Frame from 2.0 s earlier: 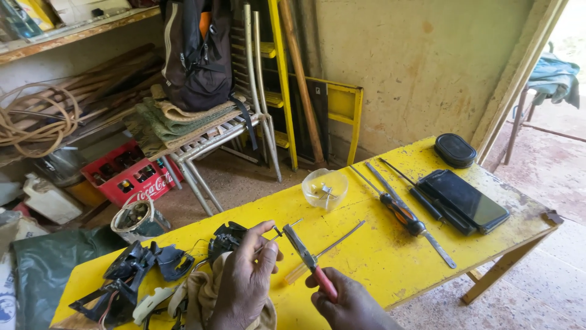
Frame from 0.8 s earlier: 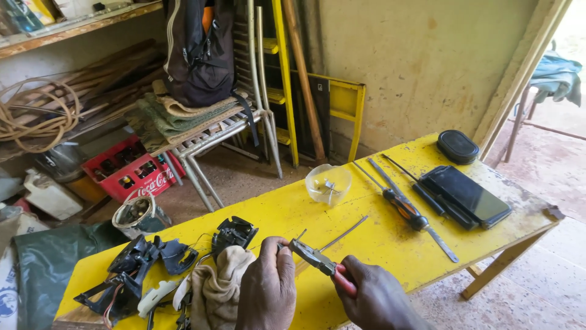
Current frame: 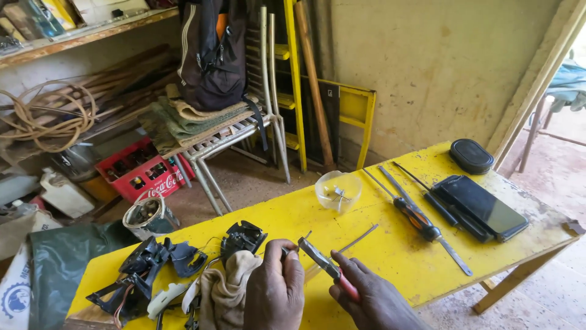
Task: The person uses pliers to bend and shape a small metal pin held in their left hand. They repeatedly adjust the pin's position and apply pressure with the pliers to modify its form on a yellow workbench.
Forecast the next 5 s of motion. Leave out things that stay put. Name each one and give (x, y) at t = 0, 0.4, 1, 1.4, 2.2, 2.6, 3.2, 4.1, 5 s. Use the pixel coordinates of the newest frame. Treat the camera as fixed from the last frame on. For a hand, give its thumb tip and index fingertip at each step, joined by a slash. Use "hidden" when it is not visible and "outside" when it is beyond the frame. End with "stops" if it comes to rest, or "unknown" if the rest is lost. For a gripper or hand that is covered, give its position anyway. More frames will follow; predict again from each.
red-handled pliers: (333, 271) (334, 271) (336, 269) (328, 275) (329, 276) (343, 268) (310, 275) (314, 266) (310, 274)
thin metal pin with small black piece: (297, 247) (297, 250) (297, 251) (289, 256) (288, 259) (266, 230) (279, 238) (285, 234) (278, 235)
left hand: (292, 253)/(295, 250) (293, 257)/(297, 254) (295, 257)/(293, 254) (283, 257)/(286, 267) (281, 260)/(295, 264) (259, 234)/(264, 223) (271, 239)/(270, 219) (291, 241)/(285, 227) (256, 238)/(285, 240)
right hand: (333, 287)/(335, 253) (333, 290)/(347, 293) (339, 274)/(345, 282) (329, 292)/(342, 296) (334, 287)/(333, 266) (342, 302)/(336, 303) (306, 303)/(310, 304) (309, 291)/(330, 299) (305, 299)/(313, 302)

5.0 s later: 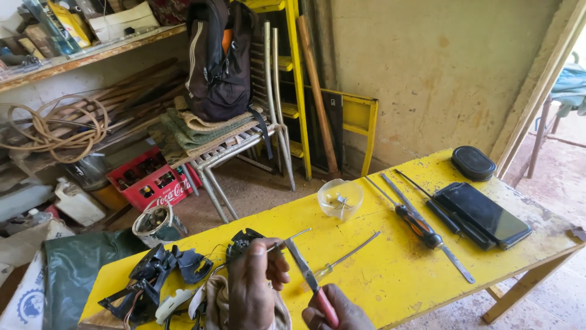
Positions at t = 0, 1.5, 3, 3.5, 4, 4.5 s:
red-handled pliers: (312, 282) (325, 278) (321, 289) (336, 277) stops
thin metal pin with small black piece: (280, 244) (295, 247) (287, 264) stops
left hand: (258, 246)/(286, 248) (288, 256)/(292, 273) (278, 251)/(292, 263) (280, 253)/(290, 266) stops
right hand: (307, 308)/(315, 311) (330, 296)/(339, 292) (326, 311)/(329, 274) (335, 299)/(344, 300) stops

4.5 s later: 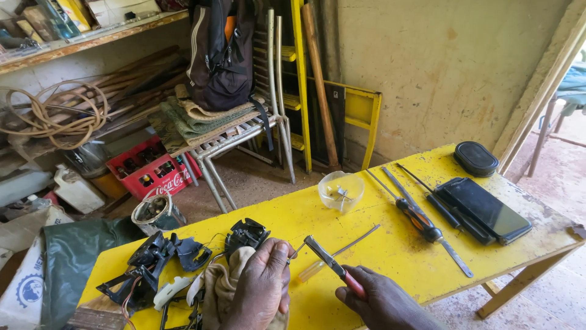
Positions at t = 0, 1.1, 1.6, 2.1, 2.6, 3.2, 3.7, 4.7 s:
red-handled pliers: (337, 269) (343, 274) (343, 278) (343, 284) (338, 276) (333, 281) (337, 270) (331, 278)
thin metal pin with small black piece: (291, 257) (303, 257) (305, 259) (300, 264) (289, 263) (298, 261) (298, 252) (293, 254)
left hand: (285, 244)/(294, 259) (302, 264)/(302, 263) (303, 267)/(301, 261) (295, 270)/(299, 274) (293, 268)/(290, 234) (299, 265)/(296, 265) (299, 259)/(290, 271) (285, 254)/(285, 271)
right hand: (337, 292)/(346, 288) (347, 286)/(357, 296) (339, 293)/(360, 300) (337, 316)/(359, 313) (332, 296)/(344, 303) (330, 308)/(334, 306) (337, 293)/(344, 295) (340, 303)/(336, 291)

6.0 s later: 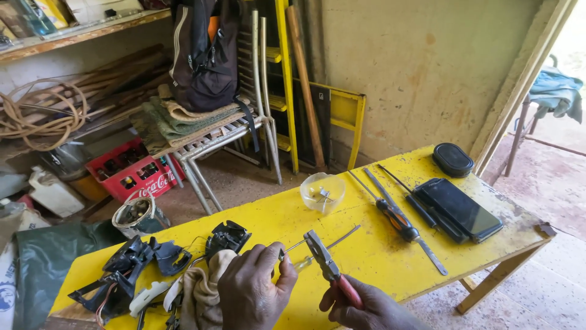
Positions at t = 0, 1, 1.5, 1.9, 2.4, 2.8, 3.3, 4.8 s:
red-handled pliers: (332, 273) (317, 279) (324, 271) (323, 275) (321, 277) (324, 279) (323, 281) (313, 284)
thin metal pin with small black piece: (286, 251) (284, 250) (280, 251) (285, 253) (271, 263) (275, 261) (277, 262) (280, 264)
left hand: (280, 257)/(280, 249) (277, 258)/(281, 246) (275, 259)/(280, 247) (283, 258)/(289, 274) (288, 261)/(274, 282) (275, 262)/(267, 281) (282, 262)/(271, 281) (291, 274)/(277, 282)
right hand: (333, 309)/(326, 308) (330, 283)/(337, 294) (328, 296)/(325, 297) (325, 303)/(324, 277) (320, 296)/(334, 301) (340, 315)/(330, 309) (332, 288)/(328, 310) (323, 291)/(330, 297)

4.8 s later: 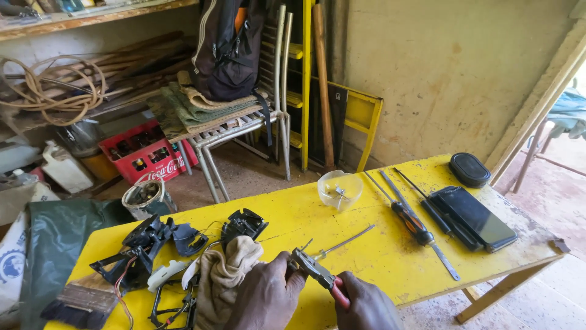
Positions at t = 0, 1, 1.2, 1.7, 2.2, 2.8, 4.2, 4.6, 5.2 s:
red-handled pliers: (326, 279) (334, 275) (335, 275) (335, 273) (332, 274) (335, 276) (331, 267) (328, 264) (318, 264)
thin metal pin with small black piece: (297, 256) (294, 263) (295, 262) (294, 256) (294, 255) (298, 258) (284, 230) stops
left hand: (309, 266)/(293, 273) (303, 270)/(291, 287) (304, 268)/(292, 285) (310, 264)/(297, 270) (306, 264)/(294, 271) (313, 262)/(307, 270) (286, 230)/(287, 232) (280, 227)/(282, 235) (285, 233)/(287, 237)
right hand: (336, 286)/(341, 293) (337, 298)/(332, 275) (336, 297)/(336, 284) (338, 290)/(349, 302) (337, 292)/(344, 303) (329, 300)/(338, 308) (321, 292)/(328, 296) (315, 284)/(324, 294) (307, 287)/(317, 282)

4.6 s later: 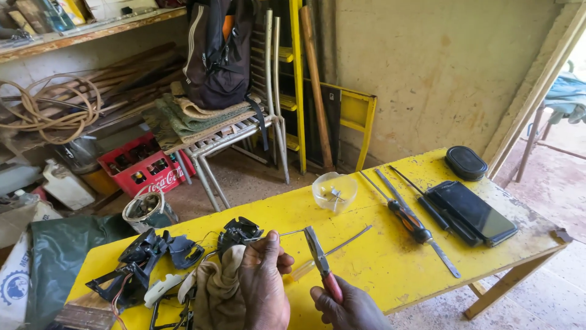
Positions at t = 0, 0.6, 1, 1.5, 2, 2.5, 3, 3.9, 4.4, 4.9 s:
red-handled pliers: (323, 268) (313, 268) (308, 269) (322, 261) (318, 269) (325, 272) (315, 267) (307, 280) (305, 281) (303, 283)
thin metal pin with small black piece: (278, 236) (280, 239) (278, 239) (286, 237) (288, 242) (293, 243) (284, 239) (266, 251) (260, 253) (272, 258)
left hand: (272, 234)/(275, 241) (277, 239)/(280, 243) (274, 239)/(278, 243) (274, 247)/(272, 229) (293, 246)/(283, 254) (295, 251)/(289, 241) (274, 229)/(290, 247) (253, 246)/(273, 250) (240, 233)/(264, 249) (249, 240)/(276, 253)
right hand: (311, 288)/(321, 298) (303, 292)/(314, 286) (299, 292)/(307, 276) (317, 284)/(331, 288) (314, 298)/(329, 305) (317, 296)/(324, 301) (320, 292)/(328, 294) (304, 313)/(308, 293) unknown

